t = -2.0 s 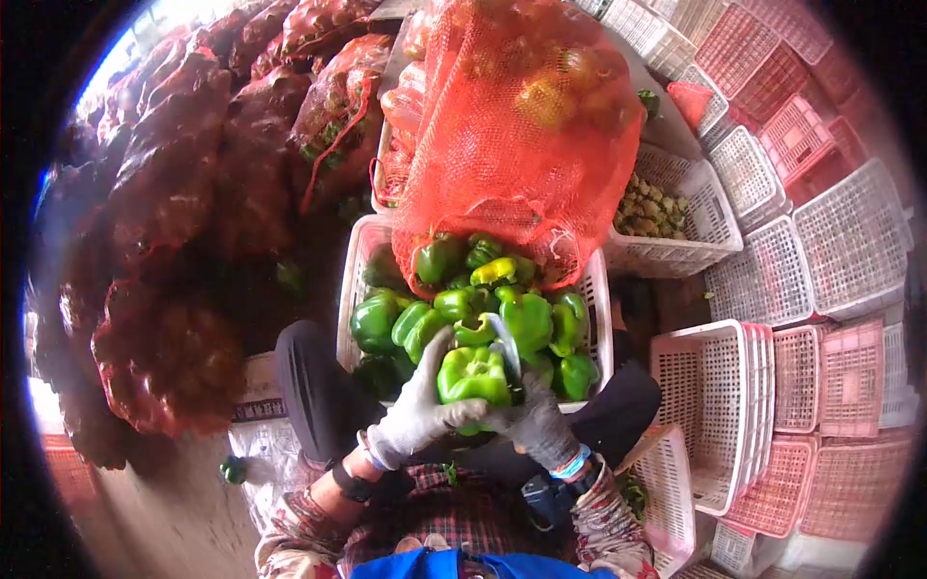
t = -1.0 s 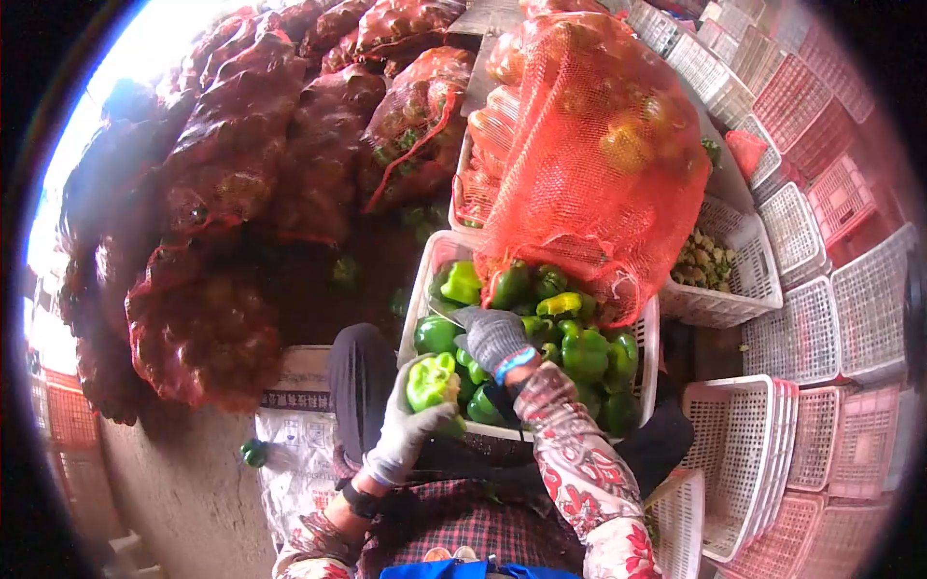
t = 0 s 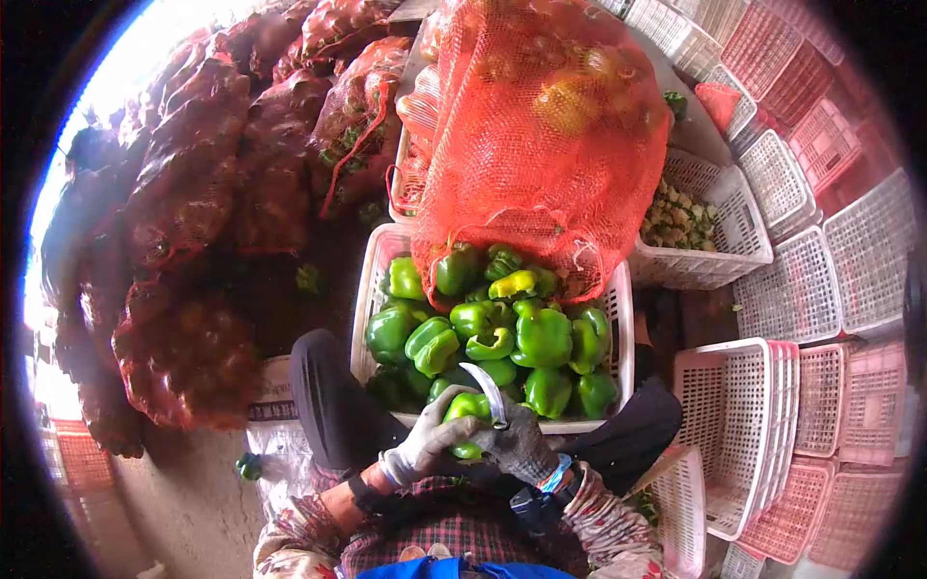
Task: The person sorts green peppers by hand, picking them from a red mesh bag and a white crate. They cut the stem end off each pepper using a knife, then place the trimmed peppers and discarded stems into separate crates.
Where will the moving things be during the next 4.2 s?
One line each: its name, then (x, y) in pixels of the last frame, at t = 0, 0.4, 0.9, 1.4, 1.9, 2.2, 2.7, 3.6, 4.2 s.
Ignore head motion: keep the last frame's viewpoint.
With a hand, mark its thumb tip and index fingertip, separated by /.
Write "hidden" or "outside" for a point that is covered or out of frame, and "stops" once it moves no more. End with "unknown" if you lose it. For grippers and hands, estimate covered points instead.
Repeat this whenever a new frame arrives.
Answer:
curved knife with wooden handle: (495, 402) (507, 416) (495, 389) (684, 315) (599, 386) (535, 344) (446, 408) (511, 415) (612, 420)
green bell pepper: (468, 420) (473, 427) (428, 405) (404, 398) stops
green bell pepper: (458, 269) (458, 269) (458, 269) (458, 269) (464, 264) (472, 328) (413, 386) (478, 434) (458, 367)
left hand: (474, 424)/(480, 396) (484, 454)/(467, 399) (410, 405)/(432, 372) (453, 330)/(444, 302) (467, 278)/(438, 245) (479, 344)/(457, 292) (426, 419)/(387, 356) (485, 469)/(478, 414) (431, 349)/(473, 345)
right hand: (460, 430)/(471, 400) (480, 446)/(474, 436) (476, 419)/(471, 411) (665, 322)/(663, 314) (579, 398)/(580, 382) (503, 374)/(522, 339) (444, 438)/(450, 427) (472, 468)/(493, 396) (574, 451)/(580, 416)

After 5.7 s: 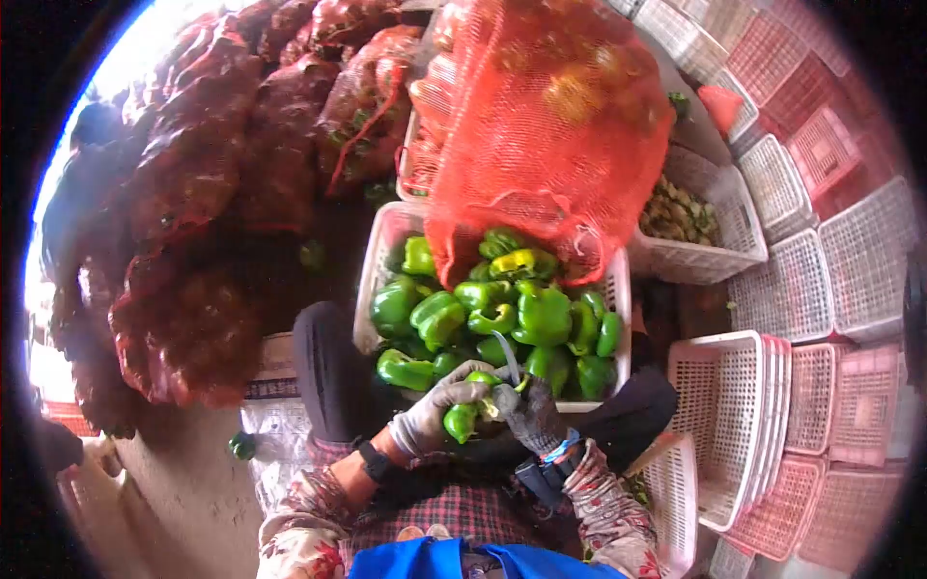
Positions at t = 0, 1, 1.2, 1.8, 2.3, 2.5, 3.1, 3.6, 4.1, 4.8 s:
curved knife with wooden handle: (513, 371) (612, 324) (605, 353) (524, 343) (512, 379) (517, 388) (556, 343) (536, 381) (560, 339) (584, 359)
green bell pepper: (501, 243) (501, 243) (505, 246) (484, 304) (470, 370) (484, 364) (518, 362) (513, 402) (540, 356) (556, 367)
left hand: (479, 388)/(501, 377) (454, 246)/(461, 221) (496, 250)/(520, 239) (491, 349)/(476, 266) (474, 406)/(473, 324) (481, 386)/(483, 321) (508, 374)/(517, 316) (520, 425)/(520, 394) (473, 326)/(473, 280) (502, 336)/(526, 355)
right hand: (492, 392)/(493, 386) (609, 329)/(602, 320) (598, 356)/(591, 347) (513, 364)/(507, 362) (499, 405)/(497, 413) (501, 408)/(494, 405) (523, 385)/(541, 339) (512, 424)/(515, 382) (520, 370)/(556, 339) (534, 376)/(573, 341)

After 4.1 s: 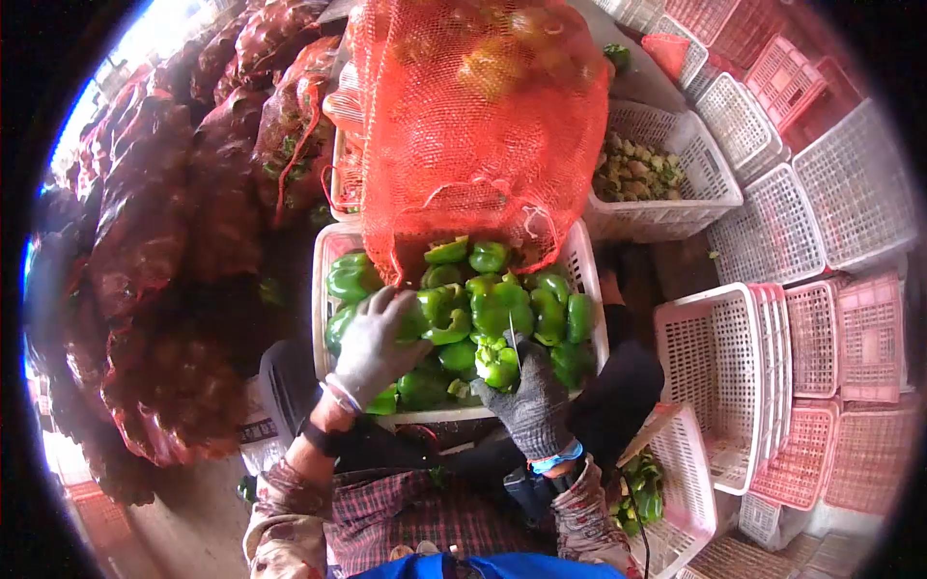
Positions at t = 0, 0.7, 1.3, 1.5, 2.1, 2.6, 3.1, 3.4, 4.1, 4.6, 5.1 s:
curved knife with wooden handle: (514, 342) (544, 360) (596, 348) (589, 348) (563, 325) (435, 388) (505, 391) (491, 378) (500, 360) (522, 372) (636, 299)
green bell pepper: (497, 363) (517, 371) hidden hidden hidden hidden hidden hidden hidden hidden hidden
green bell pepper: hidden hidden hidden hidden (498, 269) (400, 365) (387, 351) (463, 397) (473, 392) (484, 396) (483, 314)
left hand: (421, 343)/(410, 296) (448, 352)/(480, 366) (581, 200)/(578, 200) (506, 266)/(517, 244) (479, 253)/(491, 236) (394, 400)/(377, 320) (364, 376)/(362, 298) (463, 408)/(446, 360) (451, 382)/(478, 373) (488, 409)/(494, 389) (494, 293)/(499, 297)
right hand: (476, 383)/(510, 343) (490, 389)/(530, 341) (576, 356)/(588, 333) (575, 353)/(573, 335) (540, 346)/(553, 313) (436, 410)/(441, 400) (471, 423)/(492, 387) (450, 425)/(470, 365) (475, 401)/(495, 342) (508, 395)/(499, 359) (618, 301)/(609, 293)

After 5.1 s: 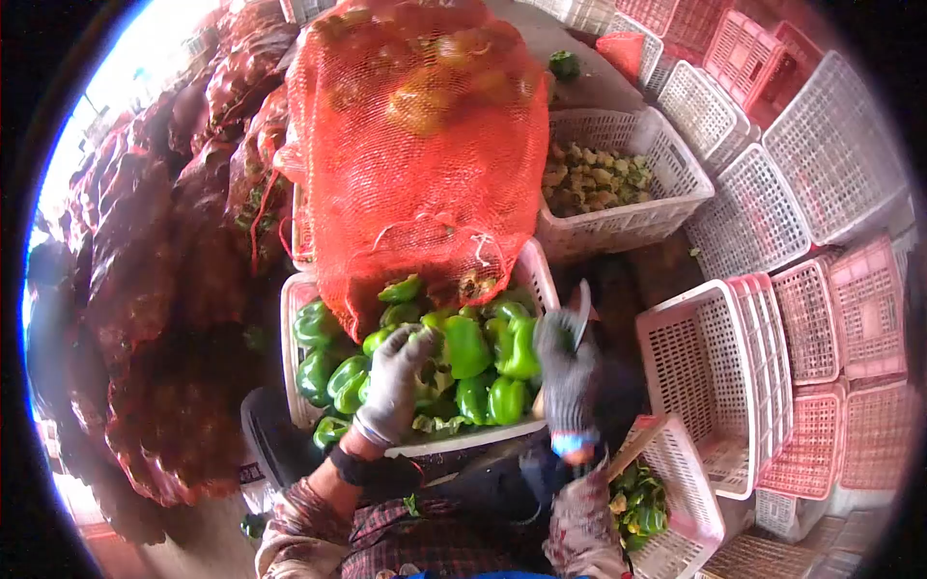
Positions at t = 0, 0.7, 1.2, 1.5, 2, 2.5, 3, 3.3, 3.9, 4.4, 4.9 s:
curved knife with wooden handle: (579, 321) (612, 302) (575, 257) (514, 242) (540, 268) (498, 244) (608, 116) (586, 306) (418, 398) (422, 421) (445, 387)
red mesh bag of peppers: (417, 156) (417, 156) (417, 156) (417, 156) (417, 156) (417, 156) (409, 135) (425, 145) stops
green bell pepper: hidden hidden hidden (396, 300) (409, 305) (386, 292) (333, 311) (329, 364) (383, 396) (373, 389) (410, 399)
left hand: (427, 333)/(436, 336) (588, 160)/(574, 175) (516, 342)/(519, 298) (329, 297)/(324, 286) (420, 319)/(390, 304) (362, 271)/(387, 272) (305, 298)/(335, 281) (293, 373)/(336, 330) (332, 381)/(389, 372) (351, 395)/(369, 361) (386, 393)/(391, 371)
right hand: (557, 327)/(551, 318) (601, 296)/(584, 300) (553, 252)/(552, 255) (488, 238)/(498, 232) (516, 265)/(517, 261) (479, 241)/(481, 246) (609, 114)/(614, 150) (567, 300)/(565, 298) (413, 418)/(431, 410) (415, 439)/(423, 430) (407, 422)/(424, 385)

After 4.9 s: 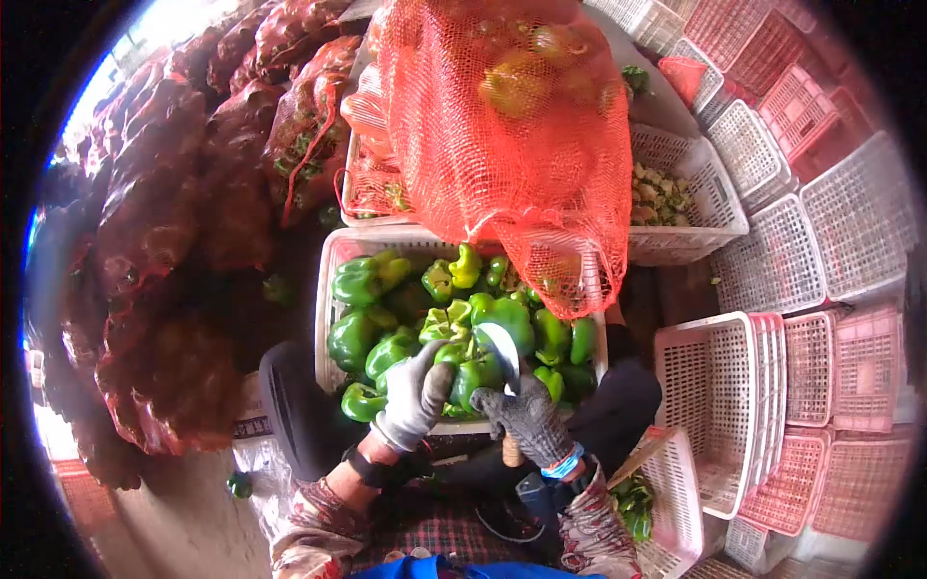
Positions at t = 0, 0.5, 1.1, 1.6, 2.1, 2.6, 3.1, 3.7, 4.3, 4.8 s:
curved knife with wooden handle: (508, 369) (505, 385) (483, 404) (522, 403) (710, 212) (615, 235) (662, 328) (644, 359) (619, 290) (659, 366)
red mesh bag of peppers: (510, 130) (510, 130) (510, 130) (510, 130) (510, 130) (501, 110) (510, 131) (507, 152) (514, 174) (517, 151)
green bell pepper: (469, 376) (476, 395) (468, 414) (481, 441) (439, 283) hidden hidden hidden hidden hidden
left hand: (457, 367)/(452, 345) (458, 365)/(481, 372) (468, 399)/(461, 398) (479, 415)/(483, 433) (458, 301)/(446, 285) (452, 158)/(458, 167) (391, 181)/(400, 190) (381, 247)/(391, 251) (500, 421)/(536, 391) (516, 471)/(551, 414)
right hand: (469, 400)/(483, 364) (471, 414)/(474, 403) (477, 430)/(477, 392) (501, 434)/(486, 407) (684, 201)/(709, 189) (609, 231)/(606, 226) (645, 292)/(631, 295) (625, 360)/(649, 322) (609, 279)/(603, 273) (650, 357)/(658, 334)

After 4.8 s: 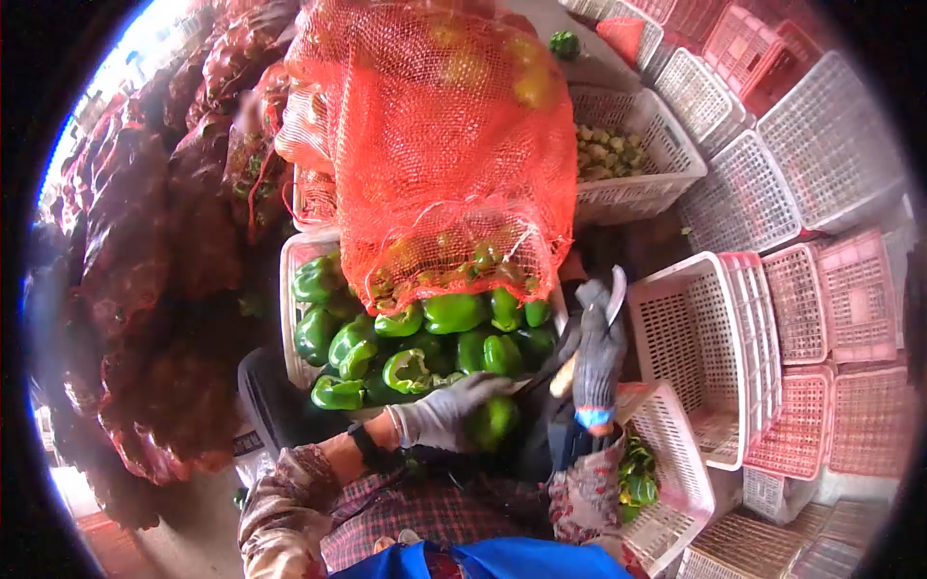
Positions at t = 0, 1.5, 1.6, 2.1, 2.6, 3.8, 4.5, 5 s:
curved knife with wooden handle: (608, 311) (438, 381) (435, 379) (441, 386) (445, 307) (379, 378) (653, 173) (594, 162)
green bell pepper: (491, 420) (340, 363) (388, 378) (415, 410) (283, 309) (344, 406) hidden hidden
left hand: (484, 441)/(508, 378) (317, 374)/(306, 316) (366, 397)/(344, 327) (414, 439)/(415, 393) (239, 299)/(302, 278) (359, 443)/(328, 372) (342, 276)/(338, 244) (325, 256)/(318, 234)
right hand: (594, 302)/(603, 279) (388, 413)/(411, 344) (387, 418)/(406, 331) (412, 444)/(425, 372) (399, 368)/(425, 317) (357, 395)/(361, 366) (630, 149)/(657, 133) (572, 147)/(596, 126)

